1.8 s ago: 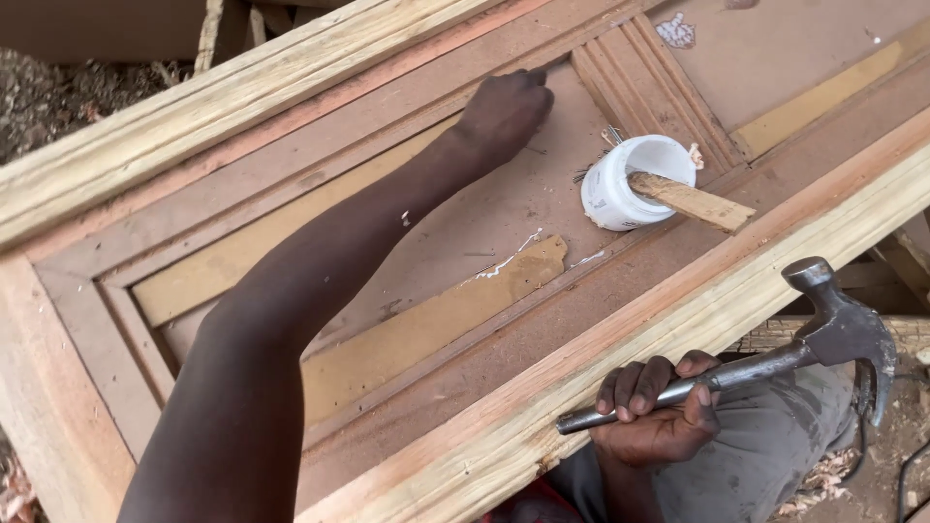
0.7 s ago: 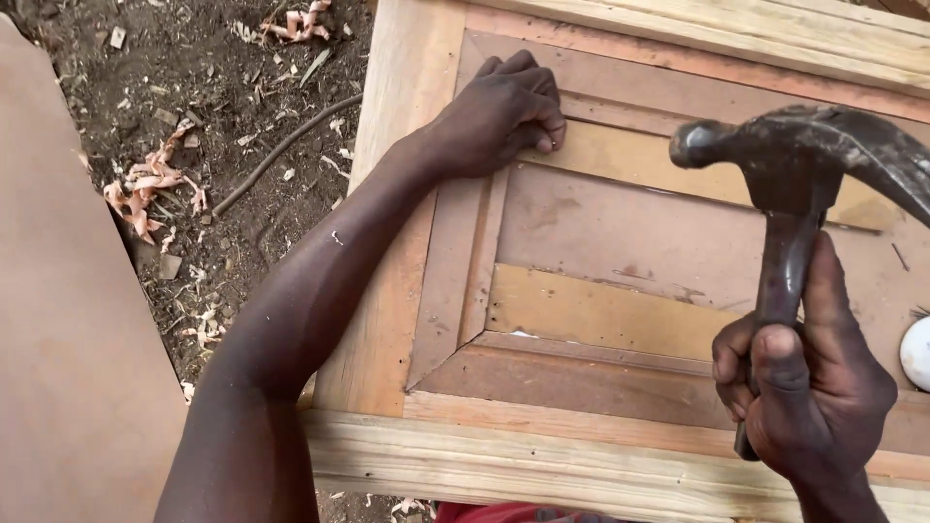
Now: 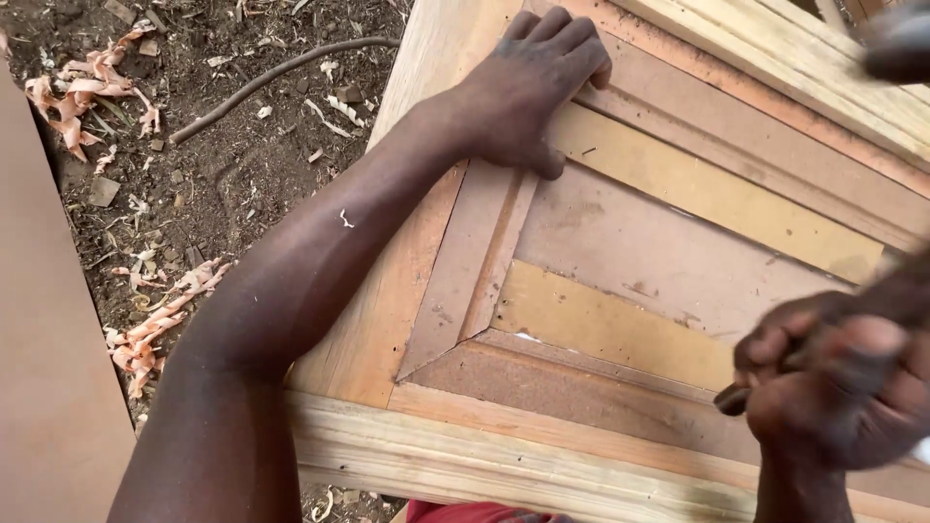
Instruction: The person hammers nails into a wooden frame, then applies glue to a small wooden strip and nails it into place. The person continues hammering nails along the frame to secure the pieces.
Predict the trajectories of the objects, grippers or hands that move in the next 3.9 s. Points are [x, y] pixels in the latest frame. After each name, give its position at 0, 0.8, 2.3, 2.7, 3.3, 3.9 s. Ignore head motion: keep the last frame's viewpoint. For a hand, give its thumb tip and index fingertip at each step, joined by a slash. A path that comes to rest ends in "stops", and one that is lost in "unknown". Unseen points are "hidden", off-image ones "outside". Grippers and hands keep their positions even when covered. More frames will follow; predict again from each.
metal claw hammer: [894, 291] [664, 204] [757, 168] [682, 197] outside outside
white glue jar with stick: [875, 400] [875, 400] [875, 400] [875, 400] [875, 400] outside
left hand: [548, 167]/[589, 90] [558, 165]/[593, 83] [528, 79]/[580, 51] [538, 69]/[598, 41] [726, 243]/[740, 222] outside
right hand: [882, 327]/[797, 348] [667, 264]/[697, 202] [740, 227]/[787, 168] [684, 264]/[719, 205] outside outside

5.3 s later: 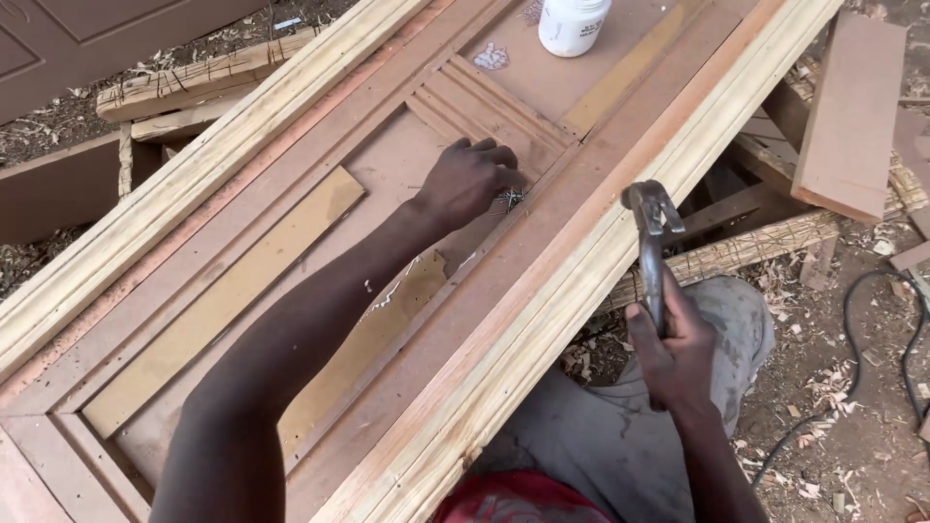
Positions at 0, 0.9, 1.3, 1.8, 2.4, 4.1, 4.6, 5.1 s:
metal claw hammer: [652, 269] [601, 291] [417, 279] [266, 291] [247, 283] [336, 327] [432, 309] [297, 294]
left hand: [508, 189]/[518, 191] [293, 195]/[291, 196] [188, 292]/[188, 295] [236, 284]/[238, 291] [241, 289]/[241, 296] unknown
right hand: [637, 312]/[657, 266] [583, 339]/[594, 282] [424, 320]/[430, 262] [283, 333]/[279, 267] [267, 330]/[262, 268] [320, 356]/[340, 355] [411, 346]/[402, 325] [276, 324]/[327, 332]

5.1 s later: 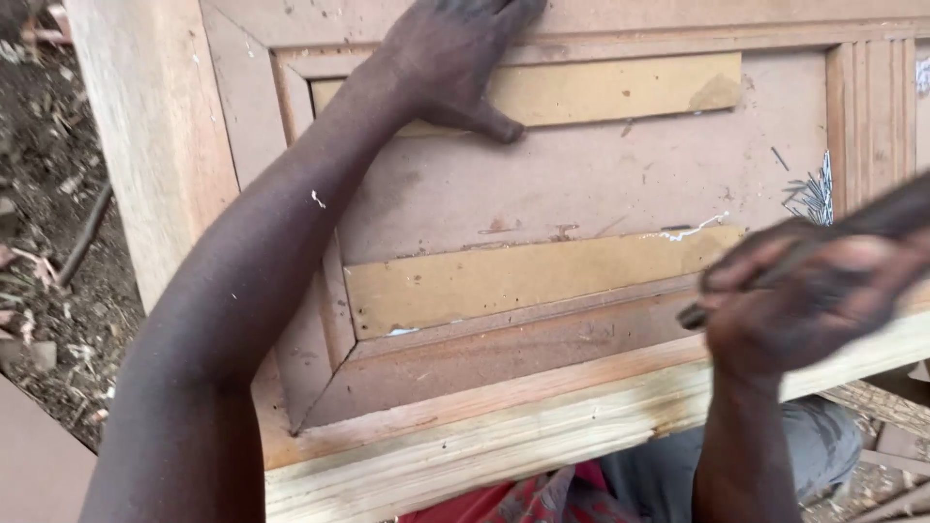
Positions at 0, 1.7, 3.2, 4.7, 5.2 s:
metal claw hammer: [872, 225] outside hidden hidden hidden
pile of small nails: [814, 193] [814, 193] [814, 193] [777, 176] [756, 164]
small wooden strip: hidden hidden hidden [598, 442] [555, 438]
right hand: [821, 238]/[757, 261] outside unknown

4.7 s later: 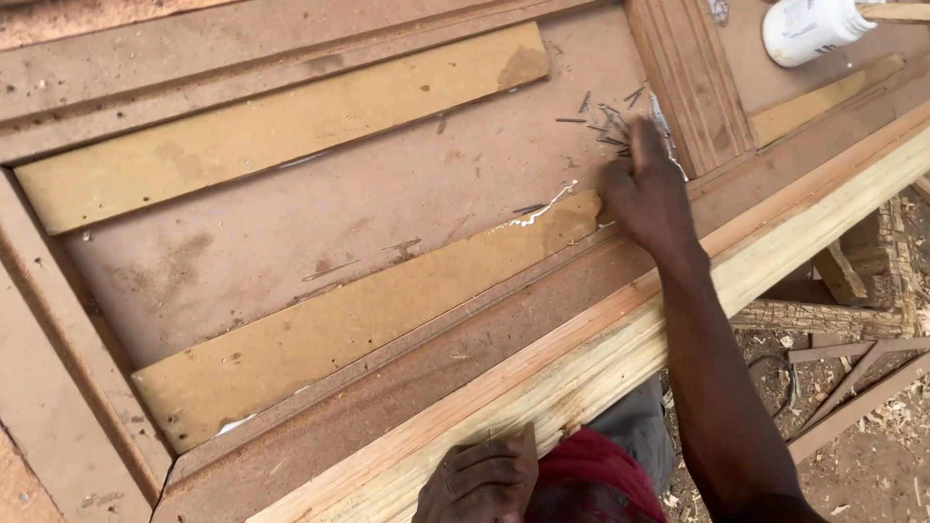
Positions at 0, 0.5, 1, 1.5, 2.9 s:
pile of small nails: [618, 123] [594, 117] [601, 114] [556, 136] [556, 136]
small wooden strip: [525, 453] [498, 455] [498, 457] [487, 458] [525, 450]
left hand: [523, 513]/[519, 483] [480, 491]/[476, 460] [481, 491]/[486, 482] [470, 487]/[473, 470] [529, 491]/[532, 499]
right hand: [621, 167]/[626, 145] [612, 133]/[640, 90] [623, 110]/[643, 51] [627, 79]/[622, 38] [681, 162]/[664, 146]

